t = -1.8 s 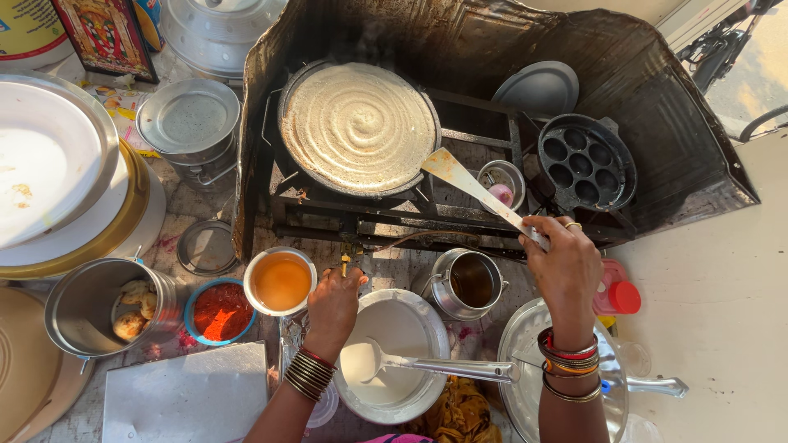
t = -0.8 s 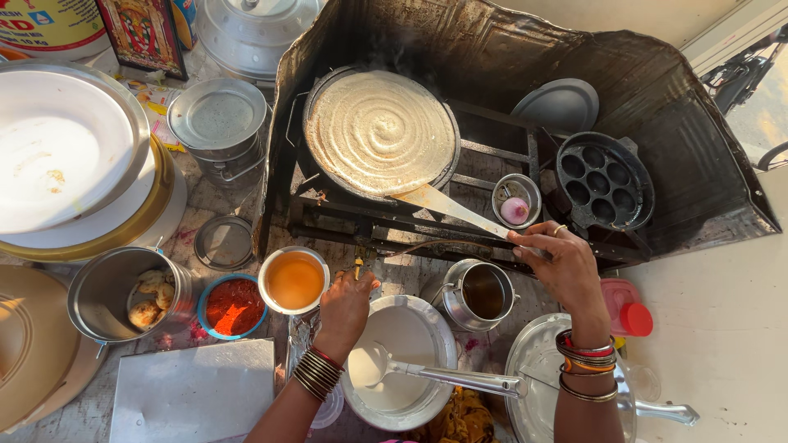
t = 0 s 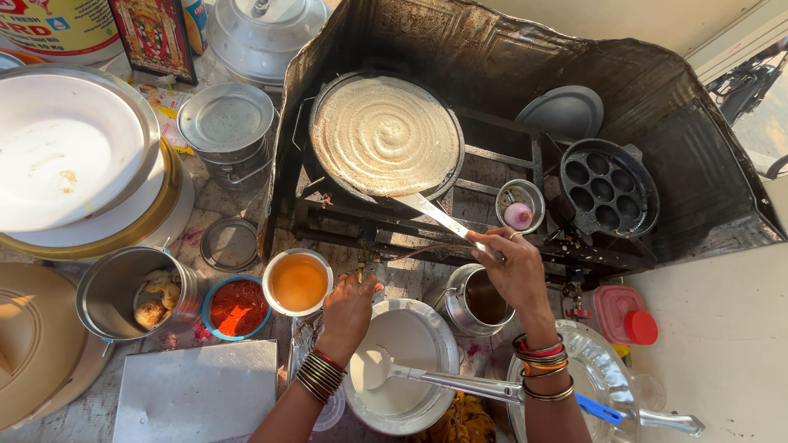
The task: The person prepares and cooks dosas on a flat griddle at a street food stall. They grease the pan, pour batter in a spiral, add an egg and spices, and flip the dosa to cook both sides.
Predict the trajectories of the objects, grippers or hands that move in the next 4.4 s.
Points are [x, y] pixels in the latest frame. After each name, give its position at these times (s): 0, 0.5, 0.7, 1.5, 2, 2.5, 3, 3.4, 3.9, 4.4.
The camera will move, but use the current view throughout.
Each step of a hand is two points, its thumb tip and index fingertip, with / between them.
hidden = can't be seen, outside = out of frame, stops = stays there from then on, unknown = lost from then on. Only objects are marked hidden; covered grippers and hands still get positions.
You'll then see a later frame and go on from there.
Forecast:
flat metal spatula: [433, 213] [419, 207] [427, 215] [456, 176] [480, 182] [453, 198] [430, 202] [384, 194] [420, 197] [417, 126]
right hand: [473, 254]/[470, 232] [453, 248]/[450, 227] [475, 263]/[472, 241] [472, 213]/[473, 196] [510, 236]/[511, 219] [489, 242]/[485, 225] [466, 243]/[456, 220] [421, 235]/[410, 213] [432, 219]/[422, 199] [444, 192]/[446, 171]

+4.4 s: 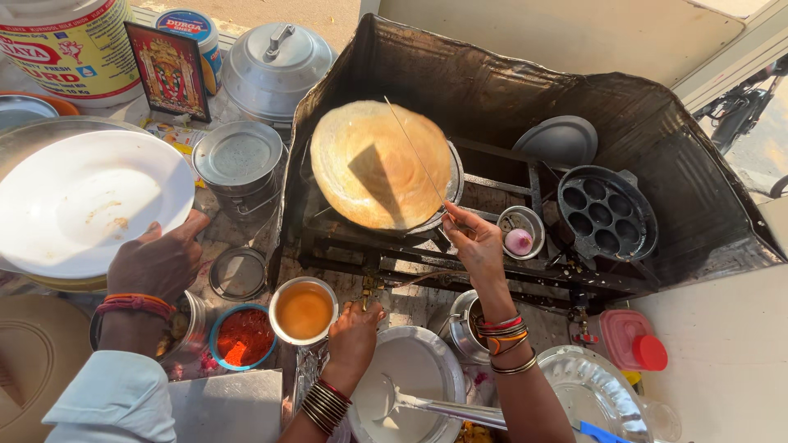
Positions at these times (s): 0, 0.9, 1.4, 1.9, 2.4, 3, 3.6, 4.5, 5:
flat metal spatula: [419, 158] [440, 217] [451, 215] [454, 243] [458, 252] [417, 254] [390, 242] [427, 231] [438, 267]
dosa: [380, 164] [380, 171] [395, 164] [396, 165] [396, 165] [396, 165] [396, 165] [386, 168] [391, 180]
right hand: [446, 220]/[448, 200] [465, 261]/[463, 239] [473, 252]/[470, 233] [513, 278]/[497, 264] [514, 297]/[502, 273] [476, 293]/[465, 276] [453, 277]/[435, 263] [456, 274]/[450, 253] [484, 318]/[475, 293]

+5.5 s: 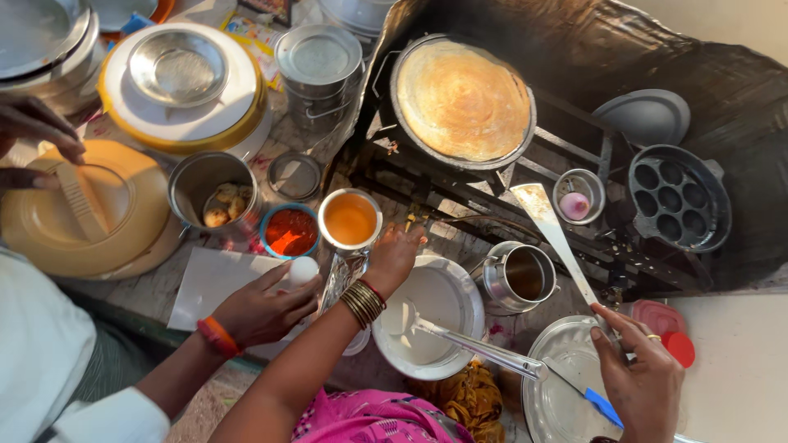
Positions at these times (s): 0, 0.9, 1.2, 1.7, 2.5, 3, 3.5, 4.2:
flat metal spatula: [564, 252] [586, 310] [597, 330] [590, 322] [563, 294] [541, 284] [546, 282] [537, 277]
small plastic jar with blue label: [355, 341] [355, 341] [355, 341] [355, 341] [355, 341] [350, 334] [334, 330] [341, 348]
left hand: [414, 243]/[418, 236] [465, 366]/[482, 352] [478, 407]/[488, 391] [458, 414]/[478, 394] [369, 391]/[366, 373] [350, 351]/[338, 287] [309, 315]/[308, 287] [344, 364]/[332, 312]
right hand: [593, 331]/[605, 300] [608, 396]/[618, 370] [616, 422]/[631, 398] [611, 407]/[624, 382] [592, 374]/[602, 347] [573, 359]/[580, 332] [578, 359]/[585, 332] [567, 349]/[573, 321]

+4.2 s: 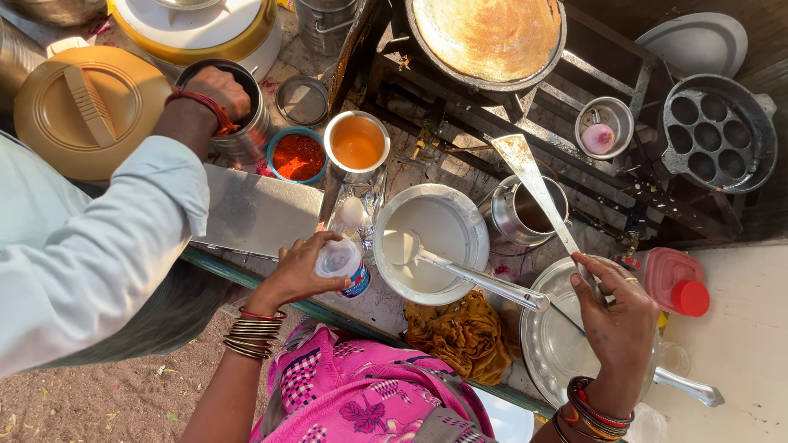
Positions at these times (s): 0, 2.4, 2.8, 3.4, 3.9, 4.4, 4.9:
flat metal spatula: [548, 206] hidden [553, 154] [514, 112] [497, 72] [534, 30] [529, 125]
dosa: [486, 30] [486, 30] [486, 30] [487, 4] [484, 10] [461, 28] [460, 26]
left hand: [348, 288]/[338, 240] [376, 240]/[375, 230] [380, 243]/[379, 230] [368, 234]/[370, 227] [365, 228]/[366, 220] [368, 228]/[370, 220] [361, 223]/[366, 213]

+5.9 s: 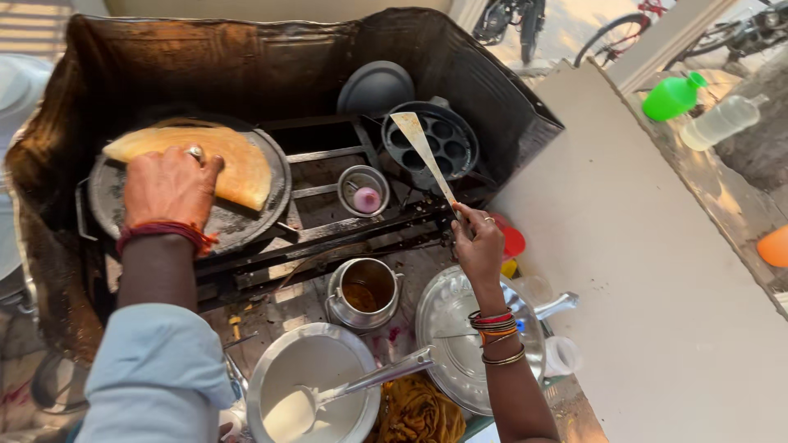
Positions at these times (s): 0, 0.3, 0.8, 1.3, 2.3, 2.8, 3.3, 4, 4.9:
flat metal spatula: [430, 161] [450, 182] [441, 169] [451, 176] stops
cut red onion: [366, 199] [366, 199] [366, 199] [366, 199] [366, 199] [366, 199] [366, 199] [366, 199] [219, 143]
left hand: [209, 167]/[213, 162] [208, 127]/[204, 138] [208, 163]/[201, 164] [280, 428]/[273, 410] unknown
right hand: [452, 222]/[456, 202] [472, 226]/[473, 211] [455, 229]/[458, 214] [436, 288]/[436, 276] [161, 398]/[169, 389] [162, 413]/[174, 407] [184, 178]/[188, 178] [363, 169]/[361, 160] [223, 127]/[219, 133]

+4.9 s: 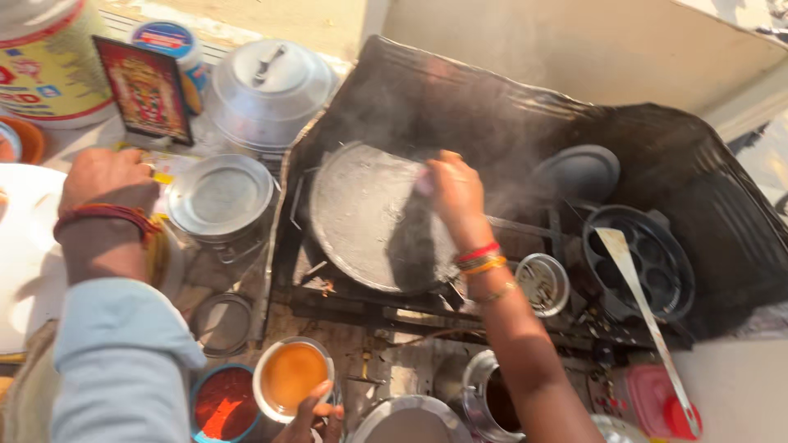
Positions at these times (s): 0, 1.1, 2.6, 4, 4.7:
cut red onion: [426, 183] [460, 246] [392, 248] [535, 282] [541, 288]
left hand: [169, 183]/[160, 166] [324, 382]/[317, 373] unknown
right hand: [432, 167]/[425, 171] [474, 242]/[471, 242] [410, 241]/[410, 235] [545, 277]/[545, 268] outside

